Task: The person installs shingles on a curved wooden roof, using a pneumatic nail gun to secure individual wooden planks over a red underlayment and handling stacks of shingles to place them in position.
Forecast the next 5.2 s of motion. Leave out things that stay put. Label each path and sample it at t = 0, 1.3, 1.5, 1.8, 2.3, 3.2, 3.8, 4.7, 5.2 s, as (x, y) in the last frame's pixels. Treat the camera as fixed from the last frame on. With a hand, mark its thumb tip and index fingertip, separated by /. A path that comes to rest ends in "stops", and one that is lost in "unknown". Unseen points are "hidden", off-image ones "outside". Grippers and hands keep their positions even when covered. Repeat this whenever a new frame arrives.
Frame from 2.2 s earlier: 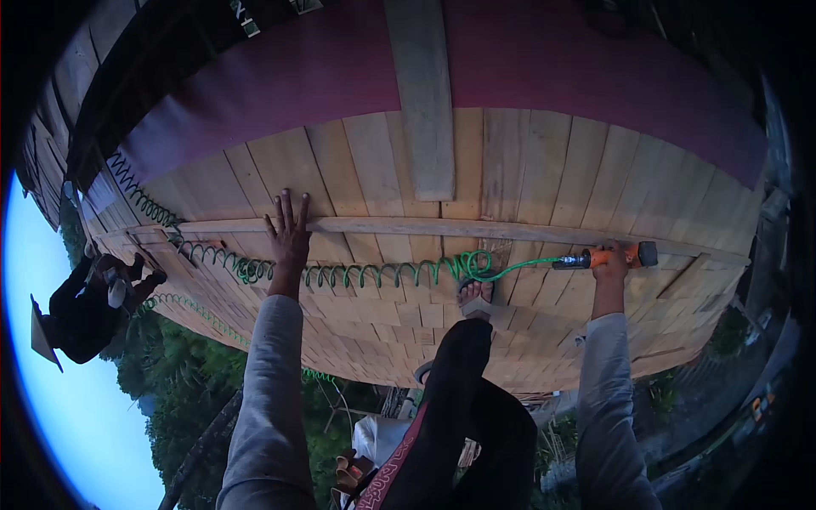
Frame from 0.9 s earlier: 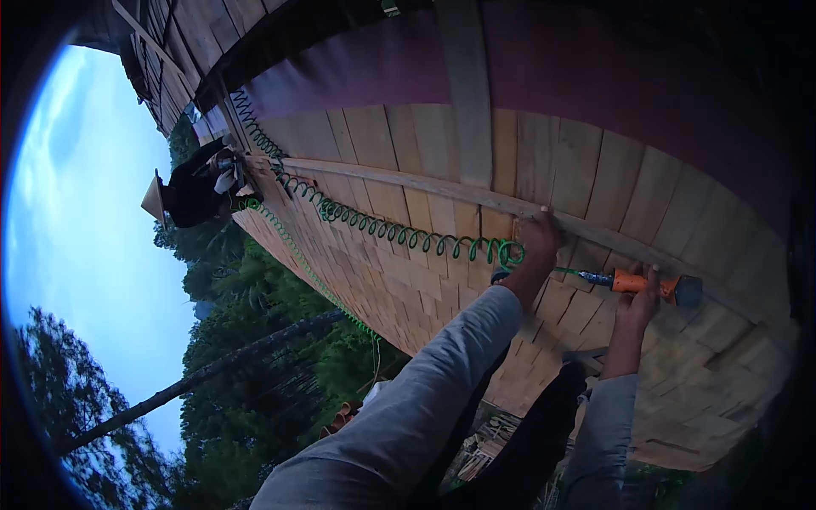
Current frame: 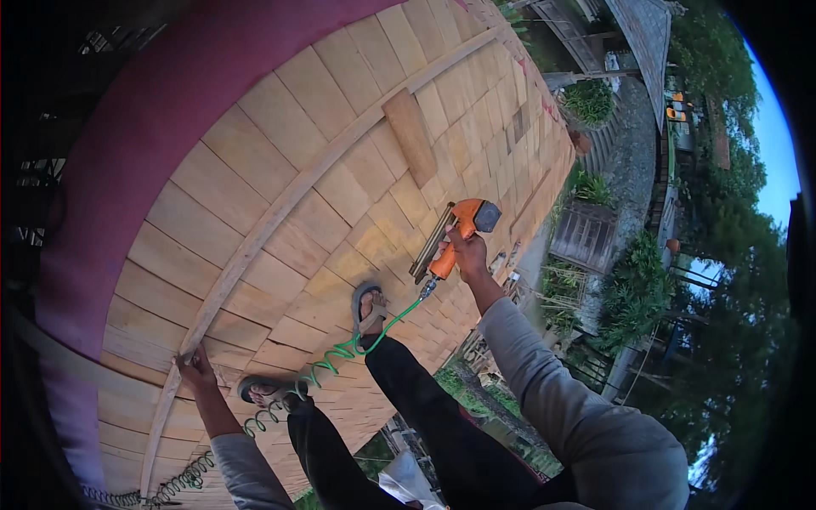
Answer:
orange pneumatic nail gun: (456, 233) (447, 175) (444, 178) (451, 172) (452, 171) (447, 174) (450, 170) (470, 166) (437, 183)
long thin wooden batten: (204, 321) (184, 362) (183, 364) (184, 359) (184, 360) (183, 366) (180, 369) (191, 347) (183, 367)
right hand: (449, 226)/(451, 227) (446, 169)/(445, 162) (444, 170)/(442, 163) (443, 171)/(442, 164) (448, 164)/(446, 154) (450, 164)/(448, 152) (456, 162)/(450, 156) (464, 159)/(461, 152) (436, 172)/(438, 168)

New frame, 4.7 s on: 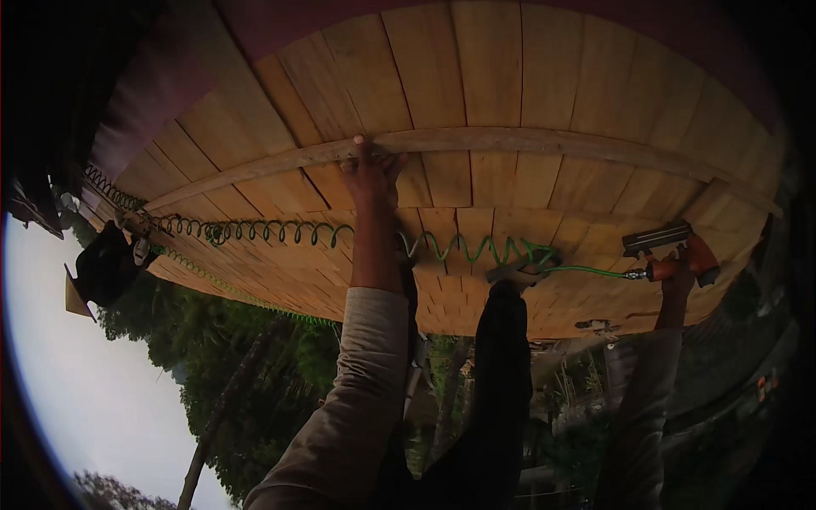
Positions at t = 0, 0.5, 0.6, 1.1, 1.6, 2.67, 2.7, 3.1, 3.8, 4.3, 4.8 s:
orange pneumatic nail gun: (676, 256) (654, 242) (678, 263) (669, 246) (662, 247) (649, 232) (651, 242) (594, 312) (622, 390) (574, 453) (424, 505)
long thin wooden batten: (357, 147) (328, 156) (362, 144) (339, 154) (355, 149) (350, 138) (354, 140) (345, 140) (339, 150) stops
left hand: (352, 137)/(363, 148) (326, 145)/(337, 150) (353, 133)/(364, 141) (344, 138)/(358, 146) (329, 141)/(341, 145) (302, 137)/(323, 143) (308, 134)/(328, 140) (326, 123)/(343, 140) (327, 408)/(331, 401) (284, 421)/(292, 409) (245, 385)/(252, 380)
right hand: (680, 249)/(680, 240) (662, 236)/(663, 233) (676, 248)/(674, 241) (671, 241)/(669, 231) (665, 238)/(670, 235) (652, 218)/(655, 222) (651, 225)/(654, 229) (600, 309)/(603, 307) (626, 387)/(629, 376) (570, 452)/(582, 440) (405, 507)/(435, 489)

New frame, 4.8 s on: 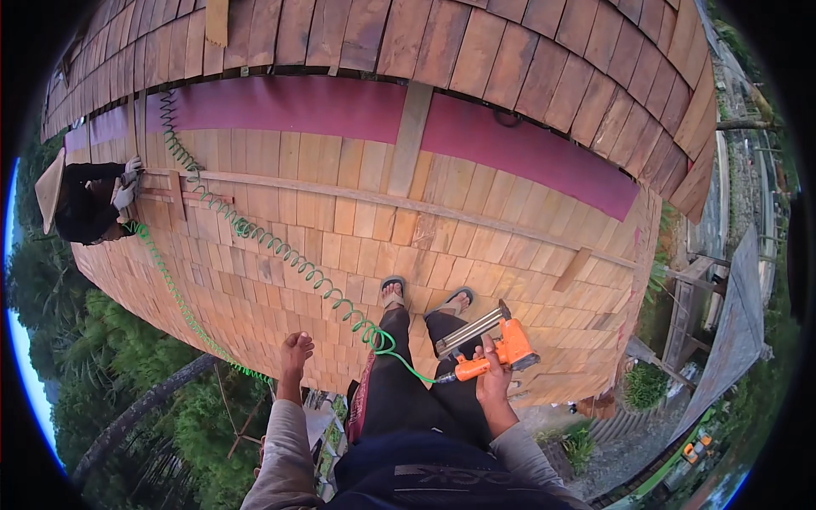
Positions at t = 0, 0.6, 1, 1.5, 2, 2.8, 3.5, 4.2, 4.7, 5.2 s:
orange pneumatic nail gun: (492, 348) (437, 304) (445, 298) (445, 295) (532, 296) (598, 249) (598, 247) (596, 252) (566, 298) (560, 288)
left hand: (303, 333)/(305, 334) (390, 192)/(379, 185) (380, 199)/(374, 189) (376, 200)/(371, 188) (431, 204)/(433, 213) (425, 206)/(426, 215) (433, 208)/(432, 215) (431, 207)/(436, 218) (458, 217)/(462, 227) (453, 216)/(453, 223)
right hand: (485, 347)/(495, 336) (425, 310)/(429, 306) (433, 304)/(439, 300) (436, 300)/(441, 295) (526, 299)/(528, 298) (598, 236)/(597, 240) (599, 237)/(598, 241) (599, 243)/(598, 246) (574, 296)/(571, 299) (564, 286)/(564, 286)

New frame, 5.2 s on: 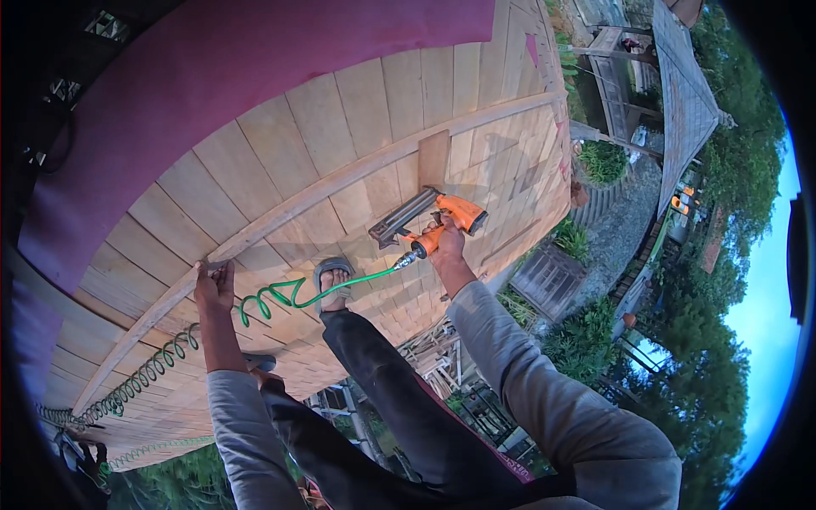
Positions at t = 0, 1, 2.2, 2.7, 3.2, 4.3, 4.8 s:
orange pneumatic nail gun: (436, 221) (436, 232) (250, 498) (418, 405) hidden hidden hidden
long thin wooden batten: (185, 284) (137, 336) stops
green coiled air hose: (116, 402) (116, 402) (130, 425) (156, 494) hidden hidden hidden
left hand: (196, 260)/(210, 258) (202, 270)/(222, 272) outside/(171, 501) outside/(243, 497) unknown
right hand: (441, 214)/(443, 213) (449, 217)/(448, 216) (240, 507)/(239, 494) (440, 405)/(431, 398) (534, 310)/(531, 311) unknown

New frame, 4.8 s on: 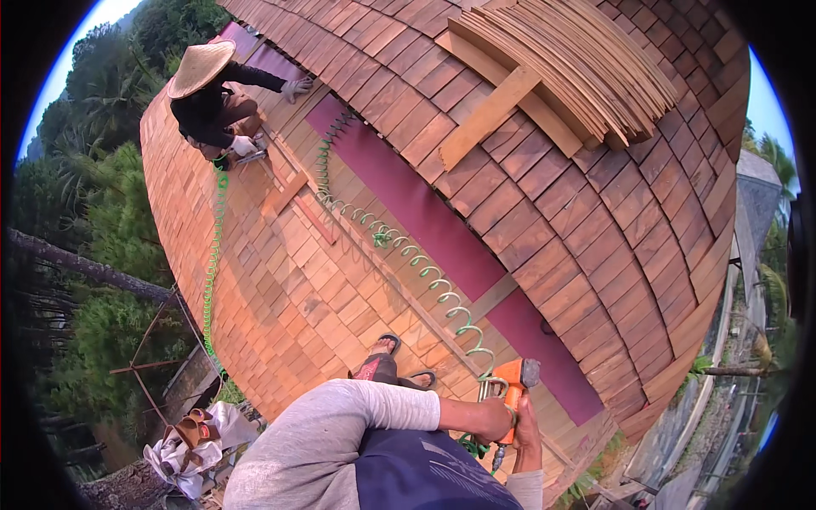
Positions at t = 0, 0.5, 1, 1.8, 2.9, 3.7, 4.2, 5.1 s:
orange pneumatic nail gun: (511, 390) (510, 382) (495, 331) (405, 307) (460, 408) (470, 421) (425, 389) (358, 357)
green coiled air hose: (384, 238) (345, 270) (349, 245) (341, 236) (392, 267) (371, 275) stops
left hand: (480, 434)/(486, 433) (474, 423)/(477, 419) (435, 319)/(422, 331) (341, 207)/(335, 219) (394, 212)/(395, 210) (286, 248)/(286, 251) (269, 233)/(269, 239) (278, 196)/(276, 199)
right hand: (518, 398)/(514, 382) (496, 400)/(510, 375) (478, 363)/(505, 339) (477, 372)/(509, 363) (435, 427)/(454, 408) (457, 419)/(483, 420) (410, 390)/(439, 391) (341, 354)/(357, 368)

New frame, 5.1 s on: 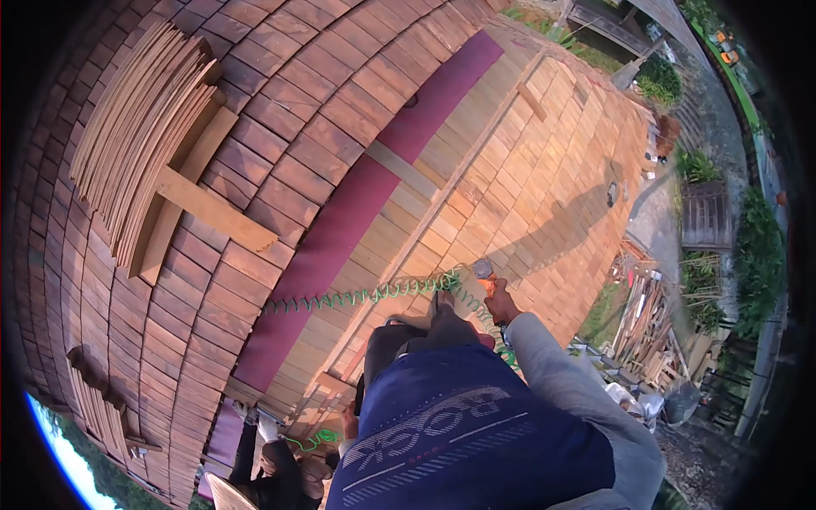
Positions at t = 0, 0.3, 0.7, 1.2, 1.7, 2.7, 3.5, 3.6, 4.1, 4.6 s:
orange pneumatic nail gun: (487, 280) (489, 288) (443, 244) (419, 203) (415, 214) (359, 207) (359, 207) (359, 207) (359, 207) hidden
green coiled air hose: (395, 289) (395, 289) (460, 270) (398, 273) (384, 290) (338, 273) (338, 273) (338, 273) (338, 273) hidden
left hand: (351, 396)/(354, 397) (319, 359)/(317, 356) (302, 184)/(287, 155) (316, 178)/(303, 150) (316, 184)/(302, 156) (327, 182)/(317, 152) (176, 291)/(181, 322) (175, 292)/(180, 323) (194, 309)/(208, 329) unknown
right hand: (488, 298)/(499, 279) (486, 301)/(498, 289) (440, 259)/(438, 253) (406, 212)/(403, 208) (404, 214)/(399, 213) (272, 133)/(289, 101) (274, 139)/(295, 104) (272, 140)/(292, 105) (299, 122)/(314, 98) (105, 96)/(108, 79)

